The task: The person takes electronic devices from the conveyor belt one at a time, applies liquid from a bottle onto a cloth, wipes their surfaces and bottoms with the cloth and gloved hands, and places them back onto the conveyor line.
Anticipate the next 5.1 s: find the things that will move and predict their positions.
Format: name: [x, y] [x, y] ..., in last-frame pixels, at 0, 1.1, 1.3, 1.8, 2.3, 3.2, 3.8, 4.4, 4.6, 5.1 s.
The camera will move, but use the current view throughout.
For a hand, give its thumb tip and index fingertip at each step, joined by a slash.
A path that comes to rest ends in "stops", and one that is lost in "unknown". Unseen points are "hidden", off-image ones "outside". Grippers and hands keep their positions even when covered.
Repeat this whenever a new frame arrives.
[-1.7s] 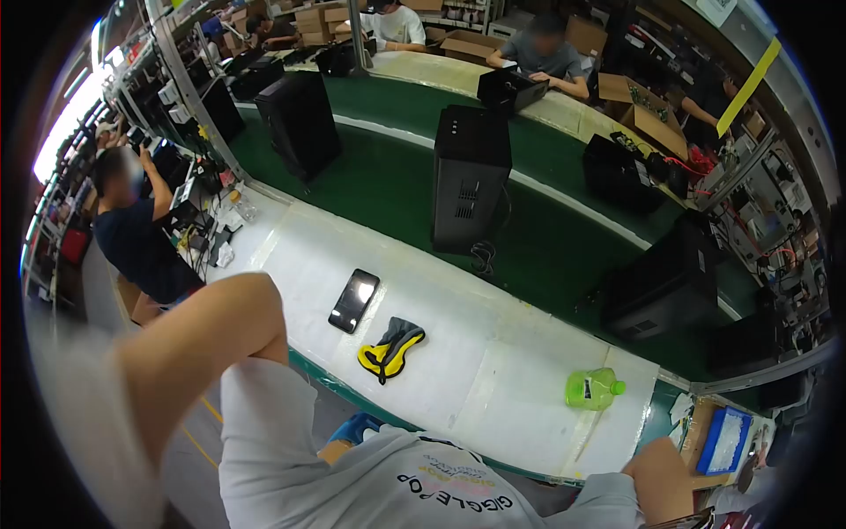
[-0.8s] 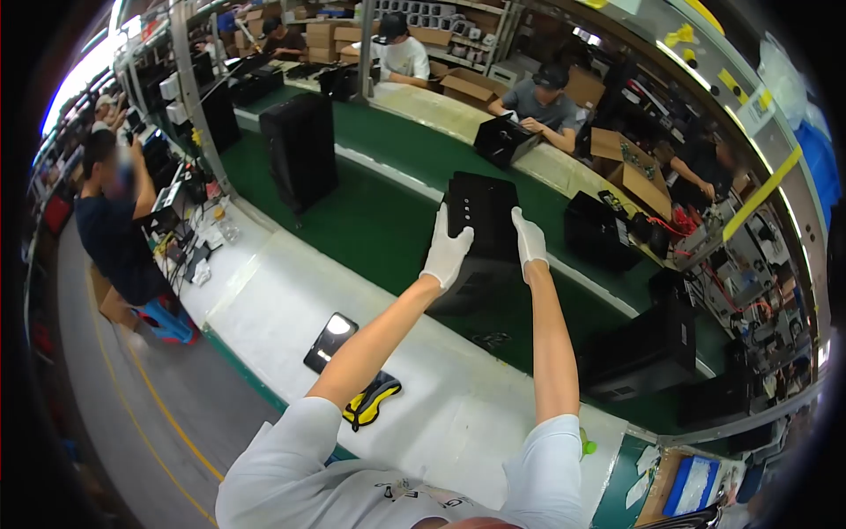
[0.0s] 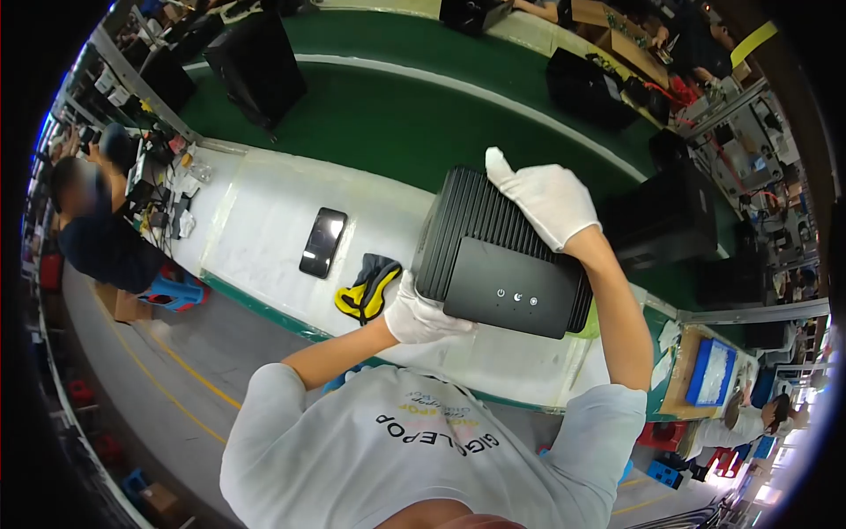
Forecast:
black ribbed electronic device: [502, 254] [476, 246] [477, 249] [474, 248] [480, 248] [487, 245] [483, 245] [463, 267] [466, 256] [476, 248]
left hand: [459, 315]/[458, 309] [462, 152]/[463, 158] [451, 148]/[457, 157] [448, 149]/[453, 153] [452, 143]/[455, 153] [451, 146]/[459, 155] [461, 143]/[461, 152] [373, 209]/[388, 207] [398, 237]/[413, 234] [467, 187]/[464, 126]
right hand: [494, 157]/[522, 211] [471, 159]/[481, 172] [468, 166]/[468, 159] [459, 180]/[444, 180] [512, 156]/[468, 156] [441, 294]/[457, 225] [408, 327]/[409, 275] [537, 289]/[526, 277] [519, 282]/[514, 265] [509, 281]/[508, 265]

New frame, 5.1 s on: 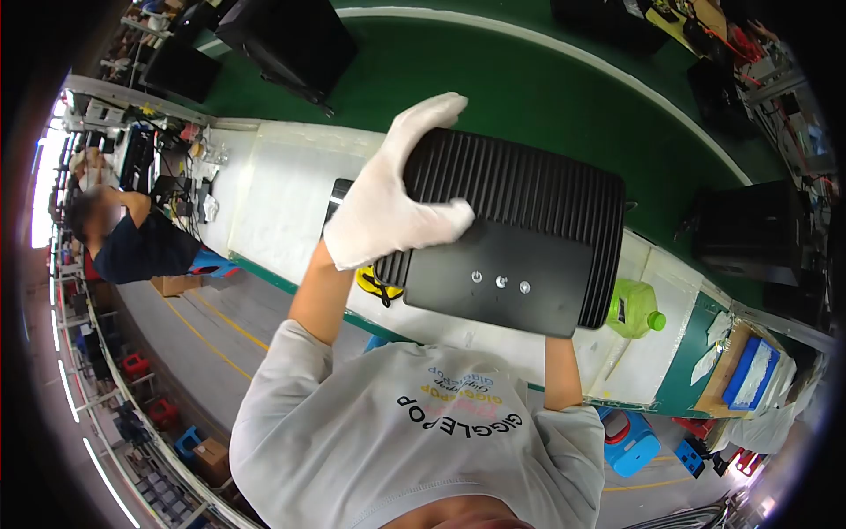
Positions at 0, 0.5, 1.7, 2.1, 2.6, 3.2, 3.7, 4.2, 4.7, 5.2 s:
black ribbed electronic device: [505, 231] [495, 255] [484, 259] [478, 269] [476, 273] [464, 279] stops
yellow and gray cloth: [377, 282] [377, 282] [377, 282] [377, 282] [377, 282] [377, 282] [377, 282] [377, 282] [388, 259] [408, 290]
green plastic bottle: [633, 309] [633, 309] [633, 309] [633, 309] [633, 309] [633, 309] [633, 309] [633, 309] [638, 293] [526, 277]
left hand: [455, 198]/[449, 100] [451, 188]/[453, 165] [428, 195]/[457, 207] [423, 218]/[446, 233] [426, 226]/[447, 239] [427, 262]/[424, 238] [409, 252]/[431, 238] [409, 248]/[401, 230] [406, 251]/[394, 236] [418, 244]/[435, 245]
right hand: [545, 268]/[547, 247] [523, 283]/[533, 260] [561, 236]/[531, 232] [541, 270]/[519, 267] [542, 267]/[521, 268] [515, 255]/[491, 254] [521, 275]/[496, 269] [539, 284]/[535, 274] [630, 287]/[648, 294] [544, 298]/[548, 265]

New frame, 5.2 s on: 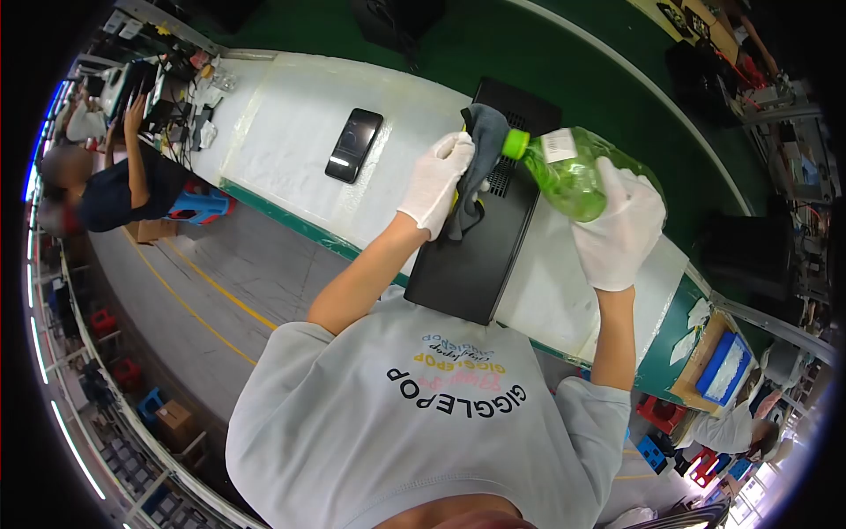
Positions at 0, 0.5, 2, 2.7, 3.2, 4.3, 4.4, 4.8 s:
black ribbed electronic device: [485, 201] [485, 201] [495, 192] [491, 199] [522, 211] [525, 208] stops
yellow and gray cloth: [476, 161] [476, 246] [446, 237] [456, 213] [384, 168] stops
green plastic bottle: [579, 172] [654, 234] [639, 294] stops
left hand: [470, 140]/[482, 148] [474, 236]/[469, 225] [449, 240]/[448, 227] [469, 214]/[462, 205] [500, 190]/[494, 163] [523, 185]/[496, 150] [507, 172]/[495, 162] [478, 187]/[470, 178]
right hand: [588, 200]/[601, 161] [646, 247]/[675, 232] [530, 227]/[532, 219] [538, 223]/[533, 216] [568, 215]/[545, 205] [564, 206]/[551, 199] [571, 208]/[557, 200] [571, 225]/[565, 215]

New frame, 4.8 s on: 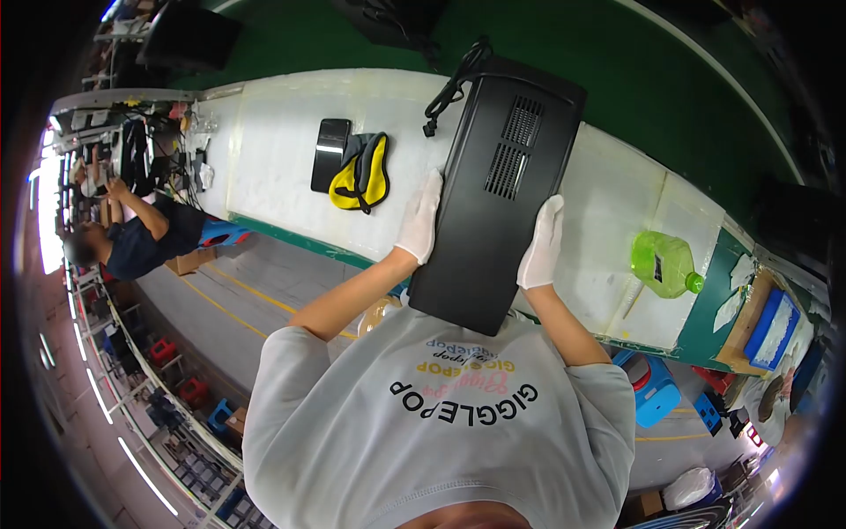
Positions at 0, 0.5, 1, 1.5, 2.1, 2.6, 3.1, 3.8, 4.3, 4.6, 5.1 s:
black ribbed electronic device: [497, 192] [504, 193] [501, 196] [553, 217] [681, 103] [679, 90] [696, 134] [729, 150] [723, 134] [727, 125] [731, 95]
yellow and gray cloth: [360, 172] [360, 172] [360, 172] [360, 172] [360, 172] [363, 164] [597, 21] [701, 140] [688, 105] [679, 162] [450, 182]
left hand: [435, 184]/[435, 170] [443, 129]/[406, 105] [459, 123]/[452, 119] [480, 100]/[471, 97] [572, 27]/[565, 12] [377, 168]/[365, 159] [618, 55]/[621, 23] [743, 205]/[744, 202] [751, 167]/[746, 160] [718, 189]/[717, 179] [460, 179]/[446, 177]
right hand: [554, 205]/[554, 189] [575, 208]/[562, 193] [539, 289]/[521, 299] [654, 308]/[647, 270] [759, 132]/[749, 104] [742, 112]/[753, 95] [766, 164]/[760, 138] [793, 192]/[760, 135] [786, 160]/[746, 112] [784, 151]/[752, 113] [779, 89]/[755, 81]

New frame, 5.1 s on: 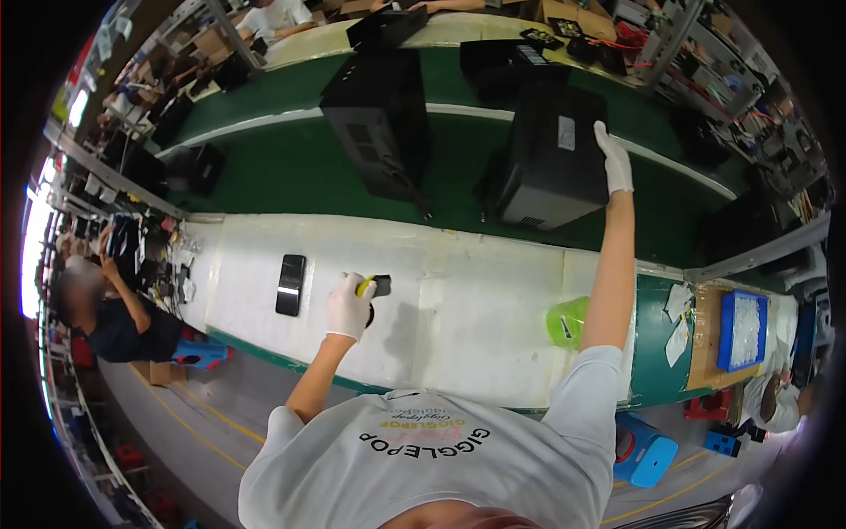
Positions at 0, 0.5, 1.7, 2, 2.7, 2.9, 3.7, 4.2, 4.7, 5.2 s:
black ribbed electronic device: [378, 124] [378, 124] [378, 124] [380, 128] [385, 148] [403, 182] [395, 288] [413, 276] [408, 277] [422, 281]
yellow and gray cloth: [369, 291] [324, 314] [311, 323] [311, 323] [311, 323] [311, 323] [311, 323] [311, 323] [317, 312] [335, 232]
left hand: [374, 287]/[364, 287] [333, 325]/[322, 309] [504, 149]/[498, 136] [372, 69]/[353, 58] [358, 168]/[330, 153] [412, 238]/[345, 203] [330, 254]/[331, 221] [337, 236]/[341, 223] [318, 271]/[315, 271] [405, 298]/[405, 283]
right hand: [598, 121]/[591, 130] [608, 120]/[604, 125] [611, 120]/[618, 129] [625, 117]/[633, 122] [403, 105]/[430, 108] [432, 120]/[450, 141] [346, 220]/[396, 234] [457, 229]/[462, 213] [473, 208]/[458, 207] [478, 212]/[464, 211]

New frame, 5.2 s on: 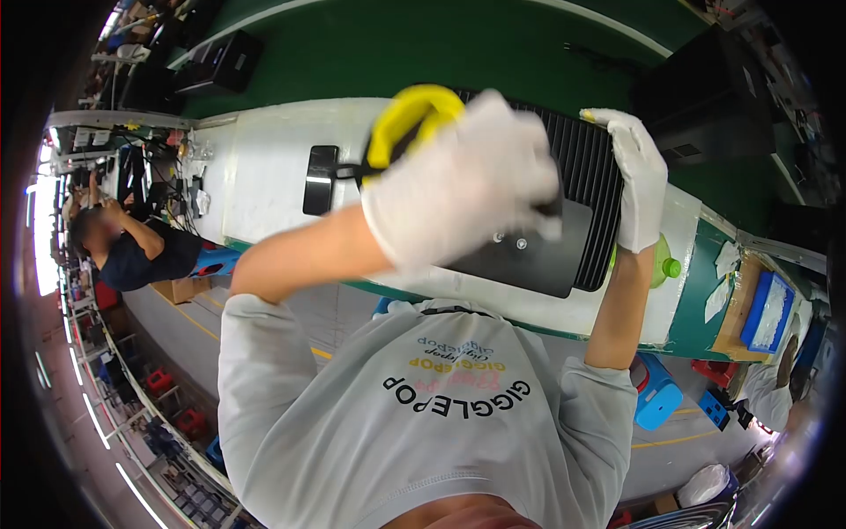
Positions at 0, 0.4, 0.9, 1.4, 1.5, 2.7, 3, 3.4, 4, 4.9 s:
black ribbed electronic device: [516, 196] [511, 187] [511, 190] [499, 201] [499, 206] [469, 204] [469, 204] [469, 207] [467, 204] [461, 208]
yellow and gray cloth: [416, 126] [378, 142] [406, 231] [350, 214] [350, 214] [350, 214] [365, 205] [461, 88] [436, 175] [491, 85]
left hand: [513, 230]/[523, 213] [464, 186]/[453, 177] [428, 249]/[399, 234] [391, 190]/[389, 170] [401, 174]/[411, 168] [411, 170]/[401, 160] [384, 213]/[370, 197] [470, 109]/[461, 101] [490, 188]/[479, 184] [543, 102]/[533, 98]
right hand: [613, 125]/[591, 118] [614, 122]/[589, 114] [619, 126]/[597, 116] [576, 240]/[564, 219] [554, 230]/[540, 214] [533, 174]/[521, 183] [520, 181]/[521, 193] [520, 184]/[520, 195] [521, 187]/[519, 199] [523, 237]/[519, 236]

